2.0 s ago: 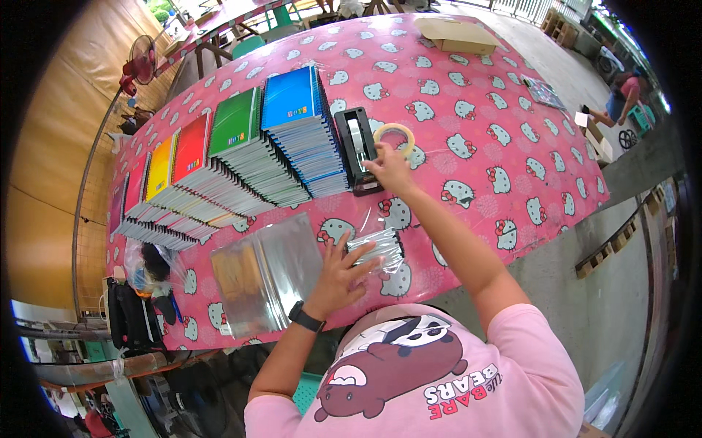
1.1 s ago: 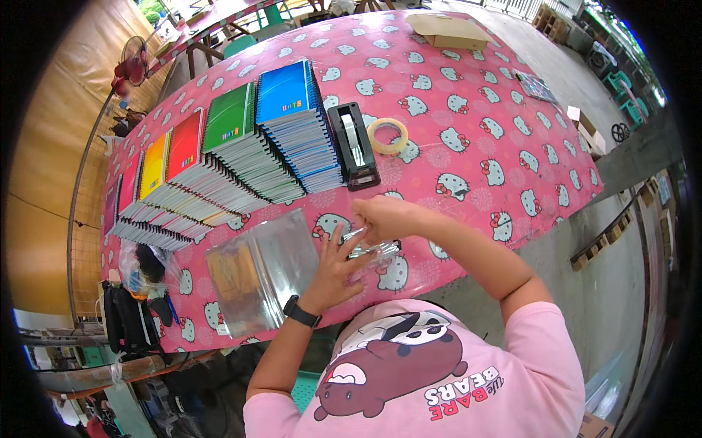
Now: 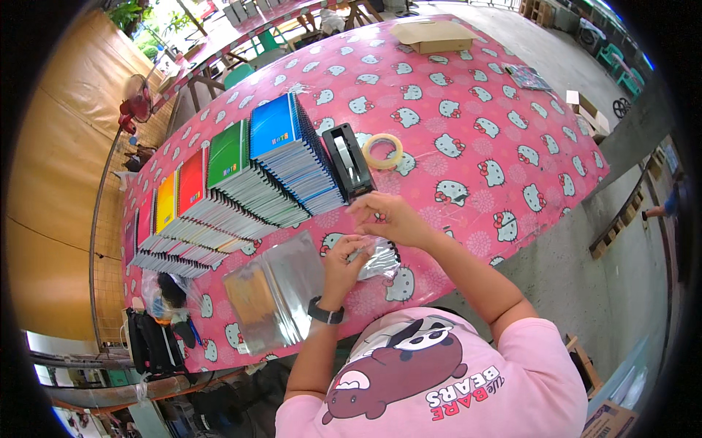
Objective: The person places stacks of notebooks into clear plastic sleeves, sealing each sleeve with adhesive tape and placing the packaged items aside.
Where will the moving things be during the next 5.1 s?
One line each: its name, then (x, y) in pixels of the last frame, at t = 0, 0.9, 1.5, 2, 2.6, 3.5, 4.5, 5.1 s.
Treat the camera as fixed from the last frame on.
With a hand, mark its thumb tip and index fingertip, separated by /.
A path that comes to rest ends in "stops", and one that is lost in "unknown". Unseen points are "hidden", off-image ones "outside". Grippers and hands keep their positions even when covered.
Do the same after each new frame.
left hand: (372, 250)/(369, 240) (362, 248)/(360, 248) (362, 243)/(359, 240) (364, 249)/(356, 233) (377, 284)/(373, 275) (372, 276)/(370, 266) (373, 285)/(360, 263) (386, 297)/(374, 267)
right hand: (363, 233)/(354, 210) (377, 247)/(363, 217) (377, 247)/(365, 221) (374, 237)/(365, 211) (387, 249)/(379, 222) (384, 273)/(381, 253) (364, 259)/(363, 241) (359, 176)/(369, 160)

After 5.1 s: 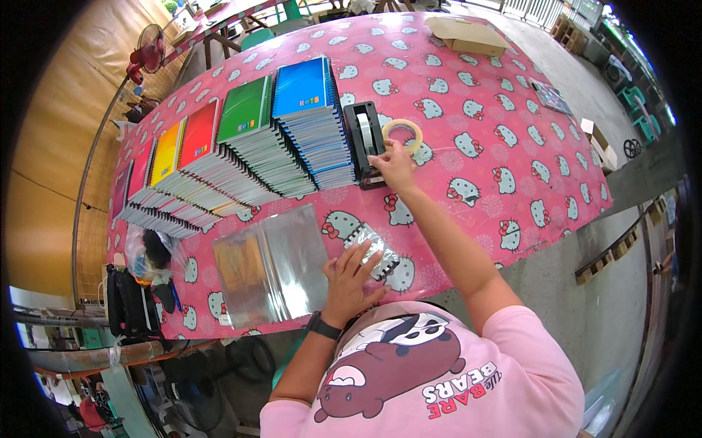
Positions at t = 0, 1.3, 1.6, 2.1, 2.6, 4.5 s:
plastic-wrapped notebook pack: (372, 252) (379, 256) (376, 257) (386, 235) (465, 146) (425, 138)
left hand: (386, 286)/(380, 253) (387, 282)/(392, 247) (383, 284)/(389, 248) (394, 240)/(371, 193) (390, 235)/(368, 205) (232, 291)/(224, 279)
right hand: (375, 158)/(388, 144) (376, 243)/(372, 218) (381, 237)/(375, 221) (404, 247)/(416, 208) (466, 150)/(482, 145) unknown

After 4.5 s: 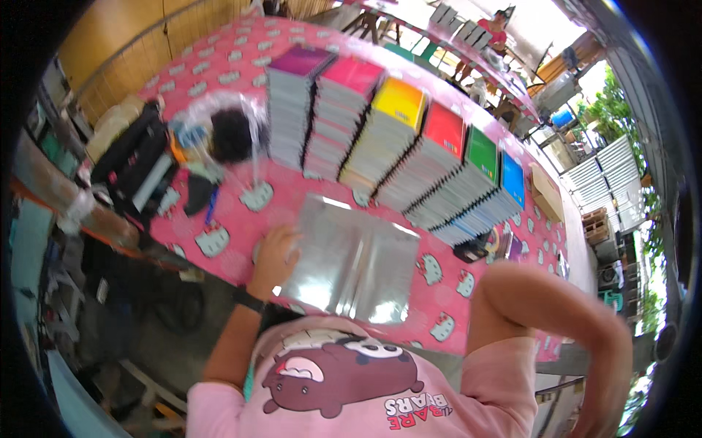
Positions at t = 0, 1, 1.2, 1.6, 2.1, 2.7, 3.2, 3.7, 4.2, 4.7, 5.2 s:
purple spiral notebooks: (301, 60) (304, 54) (300, 53) (298, 57) (243, 60) (329, 272) (331, 267) (326, 266) (329, 269) hidden hidden
pink spiral notebooks: (352, 74) (352, 74) (352, 74) (352, 74) (352, 74) (352, 74) (348, 74) (360, 69) (360, 45) (329, 271) (324, 266)
left hand: (295, 252)/(298, 236) (233, 136)/(226, 110) (213, 129)/(209, 102) unknown
right hand: (609, 427)/(615, 422) (258, 80)/(257, 69) (259, 79)/(259, 72) (258, 78)/(252, 72) (260, 74)/(256, 58) (318, 86)/(317, 72) (323, 81)/(329, 65) (320, 90)/(310, 74) (387, 58)/(391, 44) (338, 235)/(332, 221) (374, 115)/(377, 108)

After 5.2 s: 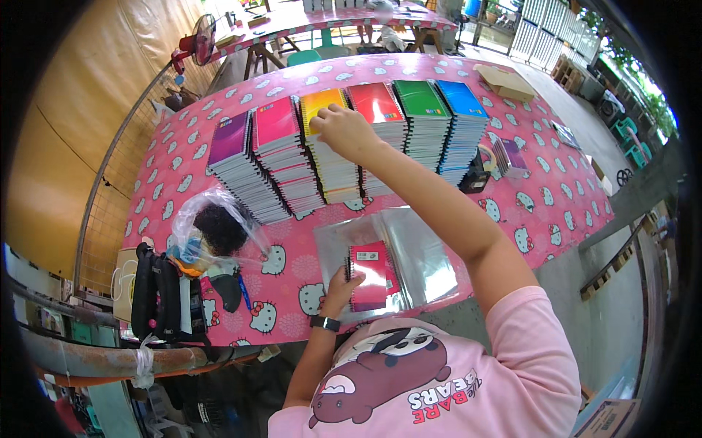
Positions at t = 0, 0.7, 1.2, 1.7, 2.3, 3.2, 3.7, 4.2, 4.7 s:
pink spiral notebooks: (369, 276) (367, 276) (357, 260) hidden hidden hidden hidden hidden hidden
yellow spiral notebooks: (322, 109) (387, 243) (381, 263) (401, 266) (393, 263) (393, 266) hidden hidden hidden
red spiral notebooks: (375, 103) (375, 103) (375, 103) (376, 259) (367, 270) (369, 273) (360, 254) (353, 257) hidden
green spiral notebooks: (420, 99) (420, 99) (420, 99) (420, 99) (420, 100) (420, 188) (388, 254) (378, 265) (359, 275)
blue spiral notebooks: (462, 100) (462, 100) (462, 100) (462, 100) (462, 100) (462, 100) (462, 100) (458, 100) (377, 254)
left hand: (363, 277)/(359, 268) (361, 267)/(360, 266) (368, 271)/(356, 265) (350, 254)/(364, 257) (365, 270)/(360, 262) (365, 269)/(361, 262) (365, 266)/(360, 260) (369, 268)/(357, 256) (363, 260)/(357, 257)
right hand: (322, 136)/(320, 128) (408, 254)/(413, 246) (383, 138)/(384, 123) (383, 224)/(377, 217) (433, 125)/(435, 108) (437, 164)/(424, 152) (375, 295)/(369, 294) (471, 108)/(488, 112) (381, 289)/(375, 269)

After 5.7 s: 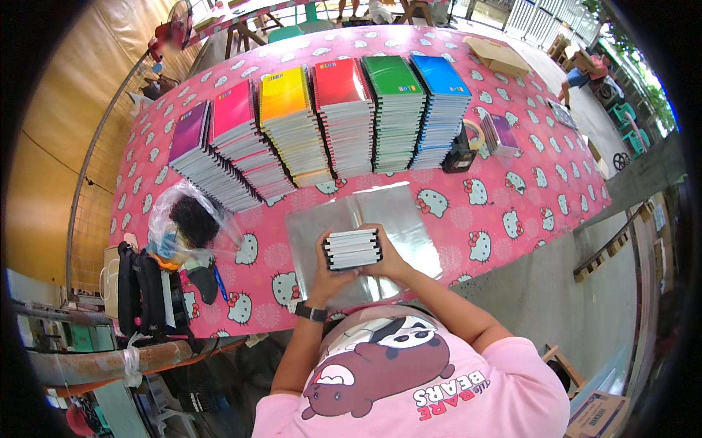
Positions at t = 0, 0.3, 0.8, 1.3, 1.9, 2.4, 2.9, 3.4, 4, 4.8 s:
blue spiral notebooks: (353, 254) (339, 254) (356, 241) (352, 244) (359, 241) (357, 242) (353, 242) (351, 244) stops
clear plastic wrapping sheet: (364, 243) (364, 243) (362, 246) (358, 247) (364, 245) (360, 246) (350, 248) (344, 251) (341, 253) (333, 255)
left hand: (359, 272)/(335, 236) (344, 258)/(327, 237) (354, 238)/(343, 234) (339, 241)/(329, 229) (350, 237)/(327, 224) (367, 248)/(332, 221) (358, 252)/(332, 228) (352, 250)/(327, 235) (328, 253)/(328, 241) (301, 252)/(293, 240)
right hand: (360, 271)/(363, 228) (390, 239)/(390, 212) (403, 212)/(404, 212) (400, 210)/(400, 208) (401, 252)/(398, 232) (375, 230)/(389, 209) (369, 242)/(377, 217) (358, 259)/(373, 223) (358, 260)/(351, 231) (357, 260)/(352, 232)

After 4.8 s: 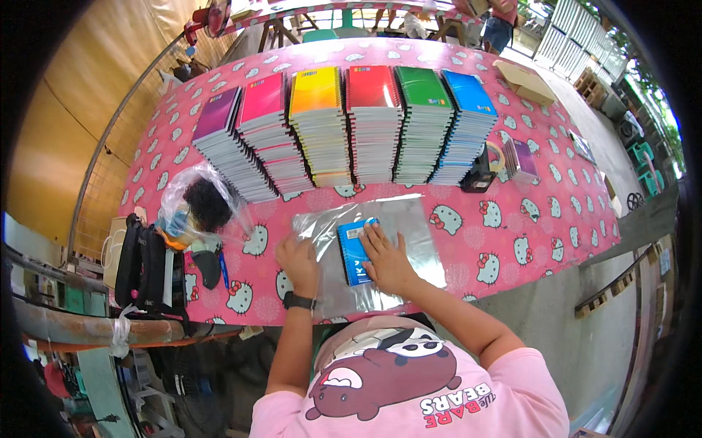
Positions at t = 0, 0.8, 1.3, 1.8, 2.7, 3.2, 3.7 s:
clear plastic wrapping sheet: (340, 258) (352, 247) hidden hidden (355, 254) stops
left hand: (309, 250)/(302, 237) (361, 236)/(355, 239) (437, 269)/(432, 264) (435, 269)/(432, 264) (346, 258)/(344, 247) (345, 265)/(336, 239) (360, 267)/(356, 237)
right hand: (364, 265)/(363, 237) (317, 246)/(322, 234) (368, 225)/(375, 223) (364, 227)/(372, 222) (338, 246)/(343, 236) (366, 278)/(348, 239) (358, 281)/(360, 222)

